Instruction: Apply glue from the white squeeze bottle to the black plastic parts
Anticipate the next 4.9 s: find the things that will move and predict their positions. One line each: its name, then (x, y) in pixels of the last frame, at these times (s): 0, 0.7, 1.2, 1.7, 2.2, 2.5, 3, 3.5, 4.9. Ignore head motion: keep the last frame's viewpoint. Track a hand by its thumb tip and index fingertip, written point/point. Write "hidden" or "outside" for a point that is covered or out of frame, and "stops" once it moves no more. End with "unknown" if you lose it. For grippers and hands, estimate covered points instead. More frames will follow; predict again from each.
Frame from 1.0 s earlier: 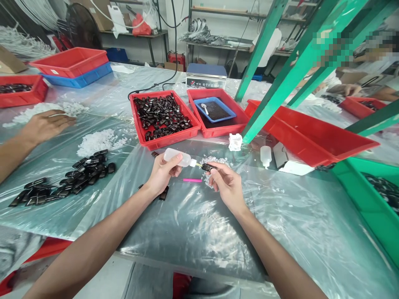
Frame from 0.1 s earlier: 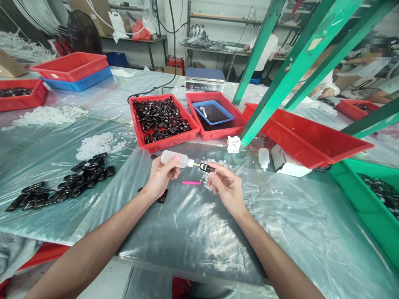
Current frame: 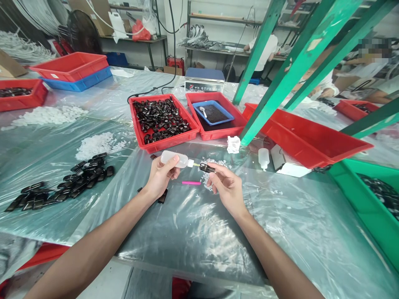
black plastic part: (207, 168) (207, 169) (214, 165) (215, 165) (210, 170) (208, 171) (207, 171) (204, 174) hidden
left hand: (180, 156)/(183, 160) (180, 157)/(185, 160) (181, 157)/(181, 156) (187, 166)/(179, 153) (199, 198)/(198, 201) (197, 193)/(196, 198) (198, 170)/(195, 174) (201, 171)/(197, 176) (136, 191)/(144, 180)
right hand: (209, 172)/(206, 164) (209, 173)/(207, 166) (215, 169)/(214, 163) (215, 169)/(217, 164) (211, 171)/(211, 168) (209, 175)/(207, 169) (208, 174)/(208, 169) (205, 177)/(205, 172) (206, 178)/(203, 171)

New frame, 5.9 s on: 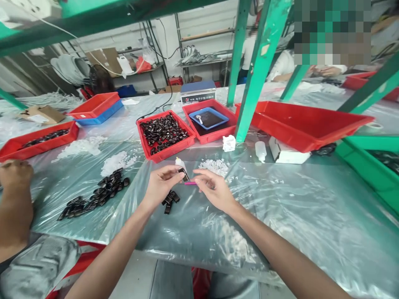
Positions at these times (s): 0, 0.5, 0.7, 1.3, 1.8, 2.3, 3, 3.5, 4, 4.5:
white glue squeeze bottle: (180, 164) (180, 164) (180, 164) (180, 164) (180, 163) (171, 168) (177, 166) stops
black plastic part: (184, 174) (193, 177) (194, 176) (211, 164) (207, 166) (204, 167) (205, 166) (202, 170) stops
left hand: (184, 176)/(183, 171) (189, 172)/(190, 174) (183, 168)/(185, 171) (162, 151)/(165, 153) (184, 167)/(182, 161) (170, 159)/(177, 163) (177, 162)/(182, 163) stops
right hand: (195, 181)/(192, 174) (194, 180)/(190, 183) (196, 179)/(194, 182) (212, 167)/(214, 177) (205, 169)/(205, 176) (205, 170)/(203, 167) (206, 168)/(203, 166) (204, 172)/(201, 170) stops

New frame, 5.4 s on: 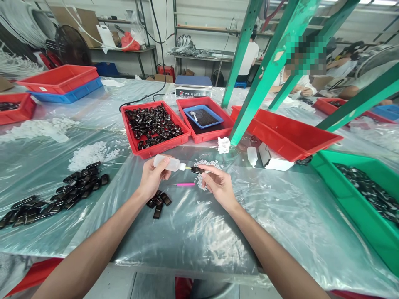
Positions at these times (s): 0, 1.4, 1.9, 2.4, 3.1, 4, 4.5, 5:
black plastic part: (197, 169) (211, 162) (211, 162) (209, 163) (194, 175) (199, 172) stops
left hand: (170, 157)/(174, 162) (179, 162)/(178, 156) (178, 165)/(171, 152) (202, 205)/(201, 207) (191, 173)/(188, 174) unknown
right hand: (201, 173)/(196, 166) (211, 165)/(214, 163) (210, 165)/(215, 164) (208, 166)/(213, 165) (194, 179)/(197, 175) (199, 176)/(203, 174) (195, 175)/(197, 174) (199, 176)/(201, 173)

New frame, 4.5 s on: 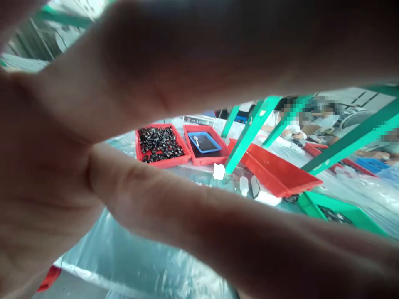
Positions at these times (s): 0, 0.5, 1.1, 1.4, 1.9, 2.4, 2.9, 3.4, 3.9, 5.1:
black plastic part: (195, 193) (195, 194) (189, 198) (186, 200) (95, 183) hidden hidden hidden hidden hidden
black plastic part: hidden hidden hidden hidden hidden hidden hidden (151, 208) (204, 189) (200, 188)
right hand: (192, 195)/(194, 195) (195, 196)/(198, 195) (190, 201)/(191, 199) (187, 204)/(187, 201) (181, 212)/(178, 211) (184, 212)/(180, 213) (184, 210)/(180, 212) (182, 212)/(178, 209) (202, 191)/(198, 187) (198, 191)/(194, 197)

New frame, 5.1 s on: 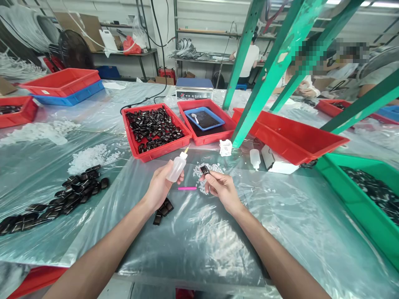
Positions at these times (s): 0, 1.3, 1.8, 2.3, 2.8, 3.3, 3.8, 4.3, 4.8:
white glue squeeze bottle: (176, 168) (167, 162) (164, 162) (164, 164) (167, 162) (174, 168) stops
black plastic part: (205, 170) (218, 168) (221, 174) (223, 169) (207, 169) (208, 169) (205, 172) (202, 175) (202, 175)
left hand: (174, 158)/(184, 166) (165, 156)/(175, 157) (164, 155)/(174, 157) (161, 155)/(172, 159) (171, 158)/(170, 163) (180, 165)/(182, 167) (183, 168)/(183, 165) (181, 166)/(182, 169) (180, 166)/(181, 170)
right hand: (204, 174)/(199, 180) (217, 162)/(217, 166) (212, 169)/(215, 175) (221, 168)/(220, 163) (207, 171)/(205, 168) (210, 170)/(205, 167) (207, 172)/(203, 169) (204, 177)/(198, 172) (203, 177)/(198, 173)

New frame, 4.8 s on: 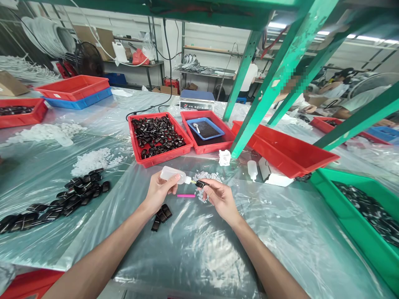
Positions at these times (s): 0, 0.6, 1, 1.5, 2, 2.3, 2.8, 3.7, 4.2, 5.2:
black plastic part: (201, 184) (201, 184) (202, 185) (201, 184) (202, 185) (208, 179) (211, 178) (209, 179) (200, 185) (199, 187)
left hand: (181, 174)/(182, 177) (180, 173)/(180, 178) (178, 173)/(179, 178) (179, 173)/(180, 178) (180, 173)/(180, 177) (181, 173)/(178, 171) (181, 177)/(176, 165) (200, 199)/(201, 201) (193, 187)/(193, 184) (194, 188)/(194, 185)
right hand: (203, 185)/(198, 181) (204, 186)/(197, 181) (204, 184)/(198, 180) (203, 188)/(200, 181) (202, 189)/(201, 182) (206, 183)/(208, 179) (209, 181)/(211, 176) (207, 183)/(208, 178) (201, 188)/(200, 183) (199, 191)/(198, 185)

